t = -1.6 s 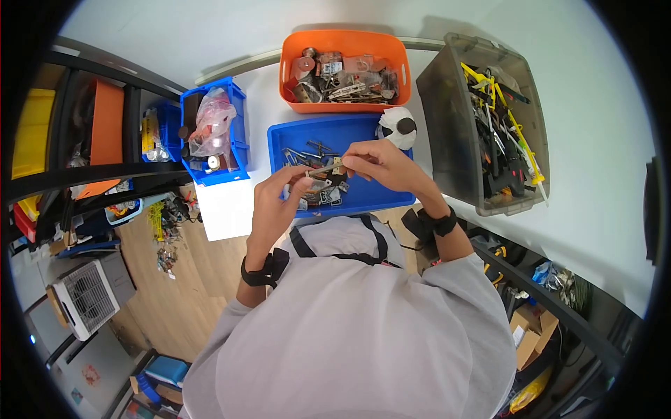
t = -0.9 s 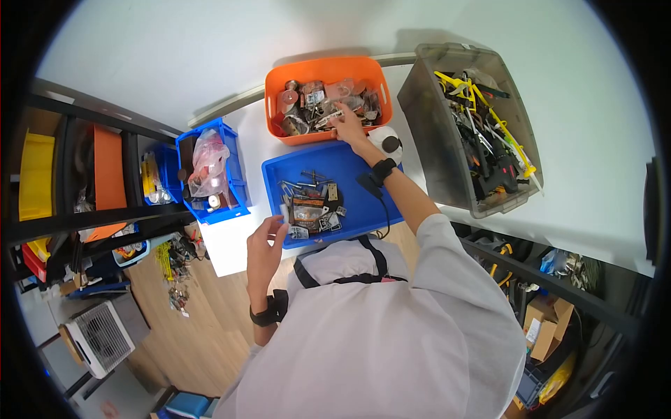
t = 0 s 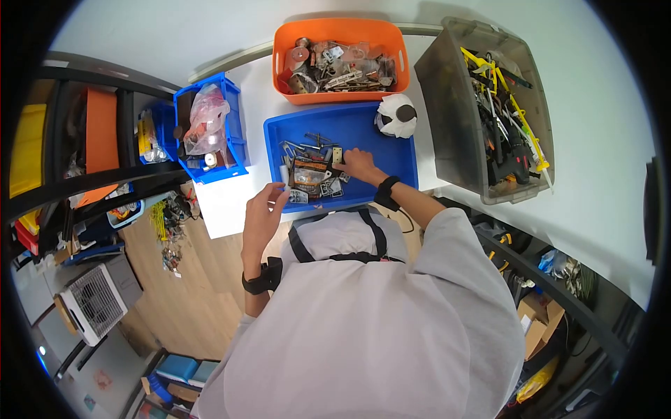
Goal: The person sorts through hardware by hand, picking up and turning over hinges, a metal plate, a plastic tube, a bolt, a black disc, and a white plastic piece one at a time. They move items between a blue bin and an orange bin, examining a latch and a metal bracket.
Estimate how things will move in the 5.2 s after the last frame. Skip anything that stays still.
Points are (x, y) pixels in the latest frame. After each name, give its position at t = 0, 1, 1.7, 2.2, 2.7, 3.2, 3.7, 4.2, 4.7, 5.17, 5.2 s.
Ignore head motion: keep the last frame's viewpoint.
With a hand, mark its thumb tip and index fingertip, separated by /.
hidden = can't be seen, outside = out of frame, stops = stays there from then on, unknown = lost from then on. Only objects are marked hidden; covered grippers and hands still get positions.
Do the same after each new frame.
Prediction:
brass plate with holes: (337, 156) (329, 171) (315, 143) (362, 72) hidden hidden hidden hidden hidden hidden hidden
small steel bracket: hidden hidden hidden hidden hidden hidden (346, 172) (326, 191) (305, 167) (298, 154) (298, 154)
left hand: (287, 194)/(284, 186) (314, 169)/(315, 159) (295, 154)/(301, 156) (282, 169)/(284, 170) (285, 171)/(287, 171) (285, 178)/(287, 178) (288, 178)/(289, 176) (315, 186)/(321, 178) (286, 166)/(295, 163) (274, 161)/(281, 162) (274, 161)/(281, 161)
right hand: (335, 169)/(349, 165) (345, 177)/(345, 189) (334, 142)/(335, 154) (357, 77)/(353, 73) (348, 132)/(348, 135) (347, 190)/(352, 176) (348, 171)/(352, 169) (329, 189)/(330, 196) (320, 161)/(313, 174) (315, 153)/(309, 161) (314, 153)/(309, 162)

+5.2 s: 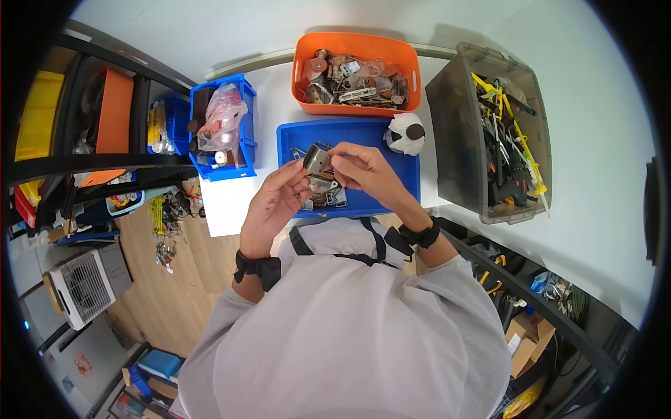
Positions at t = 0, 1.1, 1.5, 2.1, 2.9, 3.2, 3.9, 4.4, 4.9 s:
small silver bolt: hidden hidden hidden (348, 174) (321, 187) (322, 161) hidden hidden hidden
left hand: (293, 163)/(300, 164) (289, 169)/(299, 174) (292, 176)/(298, 181) (295, 181)/(300, 184) (318, 190)/(319, 178) (310, 183)/(309, 165) (298, 189)/(294, 178) (300, 188)/(298, 180) (293, 191)/(291, 184)
right hand: (333, 160)/(326, 168) (352, 120)/(351, 111) (348, 176)/(352, 166) (353, 179)/(357, 175) (330, 192)/(329, 181) (328, 165)/(330, 161) (343, 108)/(348, 88) (355, 173)/(359, 164) (345, 174)/(353, 170)

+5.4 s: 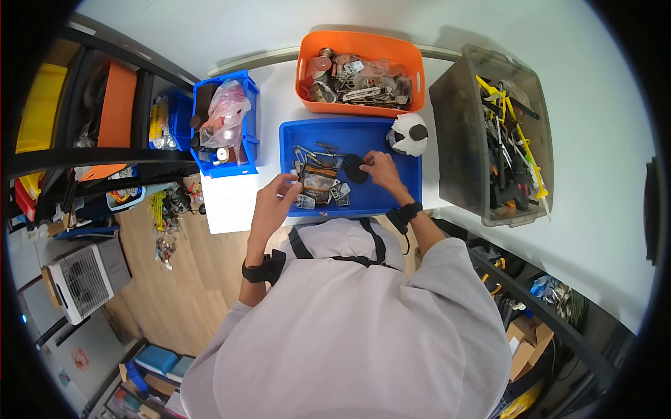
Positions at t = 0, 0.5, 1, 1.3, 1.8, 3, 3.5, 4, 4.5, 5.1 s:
black slotted disc: (355, 169) (338, 164) (326, 180) (321, 197) (325, 193) (374, 93) (373, 74) stops
left hand: (298, 186)/(297, 179) (315, 180)/(313, 171) (294, 180)/(295, 172) (286, 185)/(290, 180) (288, 183)/(292, 178) (289, 179)/(274, 155) (279, 185)/(265, 161) (289, 181)/(278, 158) (286, 182)/(280, 167) (283, 189)/(276, 175)
right hand: (361, 168)/(367, 164) (361, 163)/(363, 159) (358, 177)/(357, 163) (365, 197)/(356, 195) (361, 191)/(357, 186) (374, 96)/(381, 102) (382, 74)/(381, 72) (382, 75)/(383, 68) (357, 171)/(353, 163) (360, 169)/(356, 164)

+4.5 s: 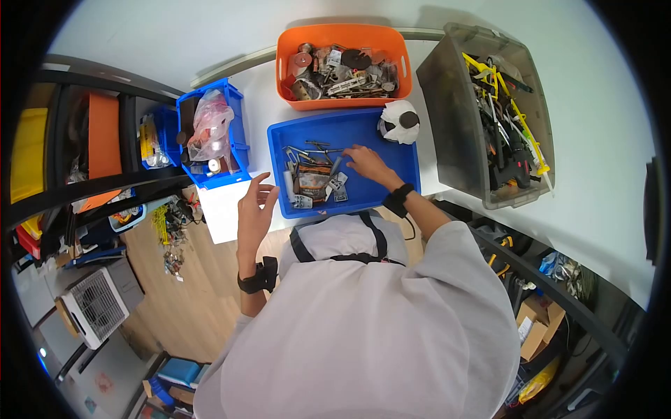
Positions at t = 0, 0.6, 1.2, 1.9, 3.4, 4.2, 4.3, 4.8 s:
translucent plastic tube with blue label: (335, 167) (340, 171) (355, 166) (331, 170) (390, 63) (357, 48) stops
left hand: (277, 189)/(269, 174) (275, 196)/(267, 182) (297, 186)/(294, 172) (284, 175)/(283, 166) (274, 189)/(257, 170) (289, 187)/(280, 169) (290, 185)/(281, 167) (284, 185)/(276, 171)
right hand: (350, 165)/(346, 157) (354, 162)/(349, 158) (384, 162)/(383, 164) (375, 161)/(366, 174) (410, 76)/(409, 83) (407, 65)/(409, 53) (413, 72)/(411, 62) (362, 169)/(362, 160)

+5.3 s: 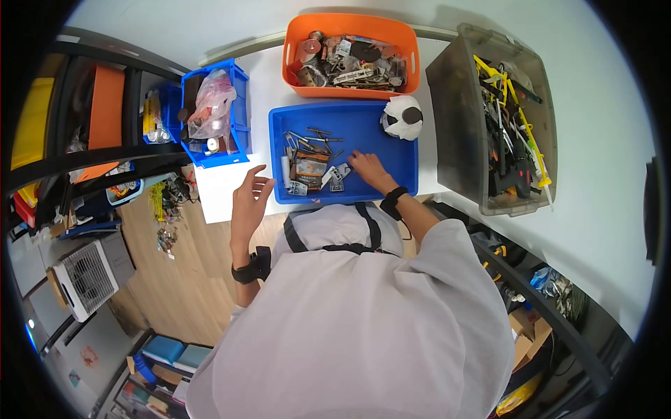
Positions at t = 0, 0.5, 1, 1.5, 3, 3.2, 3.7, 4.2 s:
small silver metal plate: (344, 170) (343, 172) (314, 176) (313, 175) hidden hidden hidden hidden
left hand: (273, 181)/(265, 167) (280, 176)/(276, 161) (301, 182)/(302, 167) (301, 177)/(300, 169) (373, 188)/(375, 173) (361, 190)/(366, 173) (283, 197)/(281, 182) (255, 209)/(252, 197)
right hand: (356, 168)/(353, 161) (343, 167)/(343, 165) (328, 184)/(321, 181) (327, 190)/(322, 184) (508, 191)/(508, 189) (510, 189)/(511, 188) (381, 170)/(384, 164) (338, 181)/(333, 165)

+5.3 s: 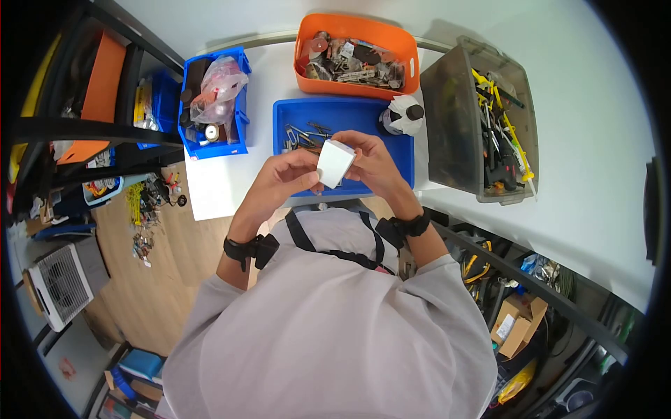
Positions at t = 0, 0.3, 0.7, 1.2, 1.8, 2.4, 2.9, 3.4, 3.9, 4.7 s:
white plastic piece: (335, 163) (328, 161) (342, 136) (354, 91) (325, 68) hidden hidden hidden hidden hidden
long white latch: (287, 165) (287, 165) (287, 165) (287, 165) (287, 165) (287, 165) (287, 165) (287, 165) (294, 159) (339, 132)
left hand: (317, 177)/(324, 169) (319, 172)/(324, 163) (340, 145)/(337, 139) (323, 135)/(312, 122) (291, 172)/(283, 162) (293, 168)/(285, 161) (282, 181)/(274, 176) (266, 197)/(259, 192) (263, 190)/(258, 185) (311, 155)/(307, 136)
right hand: (354, 151)/(327, 142) (344, 150)/(330, 139) (354, 152)/(349, 148) (367, 102)/(370, 100) (339, 75)/(338, 76) (344, 151)/(342, 144) (297, 168)/(294, 151) (284, 165)/(285, 151) (297, 150)/(301, 133) (362, 138)/(372, 108)

